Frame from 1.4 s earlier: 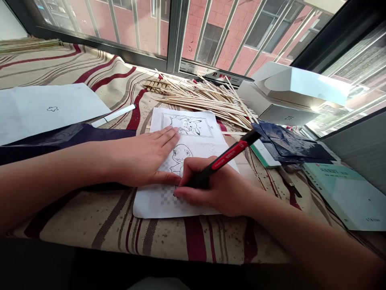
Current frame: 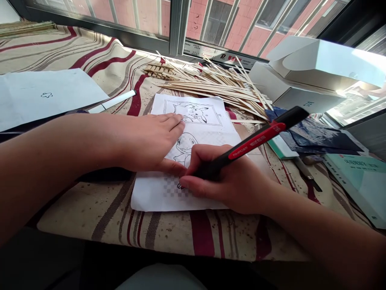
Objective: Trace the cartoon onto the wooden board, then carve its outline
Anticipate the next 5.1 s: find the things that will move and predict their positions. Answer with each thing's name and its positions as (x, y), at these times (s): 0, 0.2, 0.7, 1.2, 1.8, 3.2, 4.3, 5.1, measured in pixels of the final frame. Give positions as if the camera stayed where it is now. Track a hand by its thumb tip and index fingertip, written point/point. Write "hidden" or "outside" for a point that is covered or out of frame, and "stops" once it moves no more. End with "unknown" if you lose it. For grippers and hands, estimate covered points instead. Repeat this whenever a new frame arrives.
black and red pen: (241, 149) (243, 149) (244, 148) (244, 146) (245, 145) (250, 144) (253, 140) (242, 128)
left hand: (184, 168)/(186, 128) (185, 169)/(186, 128) (183, 167)/(183, 126) (183, 168)/(184, 126) (182, 168)/(183, 125) (180, 165)/(184, 126) (183, 167)/(188, 126) (176, 168)/(182, 123)
right hand: (178, 186)/(195, 182) (175, 187)/(193, 184) (175, 182)/(192, 184) (176, 181)/(193, 184) (174, 181)/(190, 183) (178, 179)/(195, 181) (181, 177)/(199, 180) (182, 164)/(202, 161)

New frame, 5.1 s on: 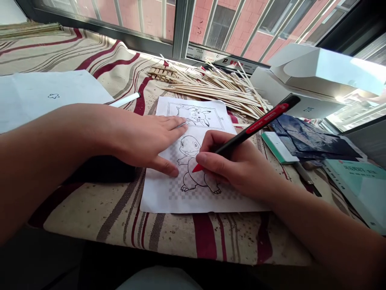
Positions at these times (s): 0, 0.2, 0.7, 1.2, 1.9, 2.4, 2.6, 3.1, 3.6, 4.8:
black and red pen: (246, 134) (251, 140) (252, 140) (250, 145) (245, 152) (283, 97) (233, 118) (226, 126) (227, 128) (225, 132)
left hand: (179, 171)/(185, 126) (184, 167)/(185, 126) (186, 163)/(187, 127) (186, 163)/(187, 126) unknown
right hand: (187, 167)/(206, 164) (184, 170)/(204, 167) (182, 170)/(201, 170) (181, 174)/(197, 174) (182, 186)/(198, 184) (199, 121)/(221, 128) (185, 136)/(205, 140) (183, 147)/(199, 150) (180, 150)/(199, 151) (169, 159)/(190, 155)

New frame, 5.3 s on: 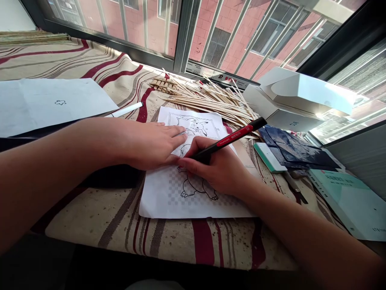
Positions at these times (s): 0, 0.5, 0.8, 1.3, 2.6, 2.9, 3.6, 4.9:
black and red pen: (223, 143) (222, 145) (223, 144) (224, 145) (228, 137) (236, 131) (226, 135) (219, 132)
right hand: (171, 167)/(192, 164) (170, 169)/(189, 164) (170, 168)/(191, 165) (171, 170)/(193, 166) (187, 163)/(201, 164) (187, 152)/(203, 152) (182, 157)/(198, 158) (173, 153)/(192, 153)

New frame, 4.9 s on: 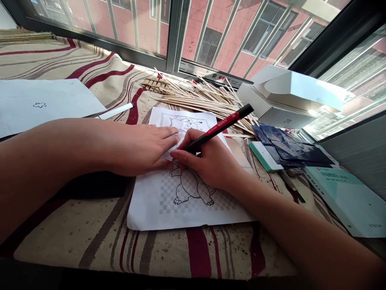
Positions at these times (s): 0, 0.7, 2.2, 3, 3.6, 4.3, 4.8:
black and red pen: (212, 133) (244, 119) (223, 129) stops
right hand: (164, 156)/(185, 156) (187, 137)/(201, 136) (179, 145)/(197, 148) (180, 144)/(197, 149) (182, 148)/(200, 151) (182, 144)/(199, 148) (180, 147)/(197, 150)

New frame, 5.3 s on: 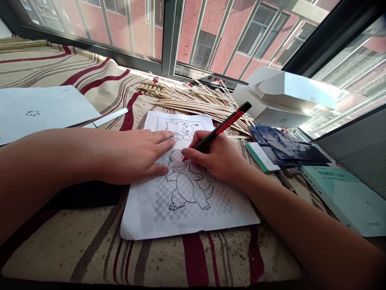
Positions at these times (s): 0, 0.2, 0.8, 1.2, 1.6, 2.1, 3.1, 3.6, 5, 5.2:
black and red pen: (217, 132) (216, 132) (219, 131) (218, 131) (218, 130) (219, 129) (218, 131) (219, 130) (225, 131) (219, 132)
right hand: (176, 154)/(193, 155) (177, 156)/(195, 156) (180, 149)/(195, 152) (177, 149)/(194, 152) (181, 150)/(195, 153) (184, 150)/(198, 154) (177, 148)/(194, 153) (178, 152)/(196, 154) stops

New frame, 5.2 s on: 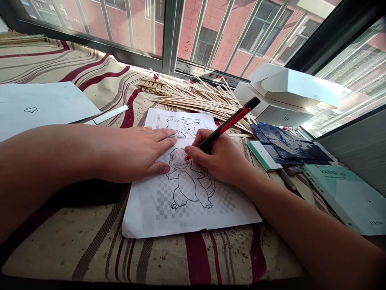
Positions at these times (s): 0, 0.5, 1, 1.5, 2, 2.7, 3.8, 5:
black and red pen: (222, 130) (220, 129) (220, 126) (219, 129) (220, 129) (219, 128) (220, 128) (208, 132)
right hand: (179, 152)/(196, 155) (182, 152)/(196, 154) (186, 150)/(200, 152) (179, 150)/(196, 154) (180, 150)/(195, 154) (179, 151)/(195, 154) (178, 151)/(195, 153) (164, 157)/(181, 156)

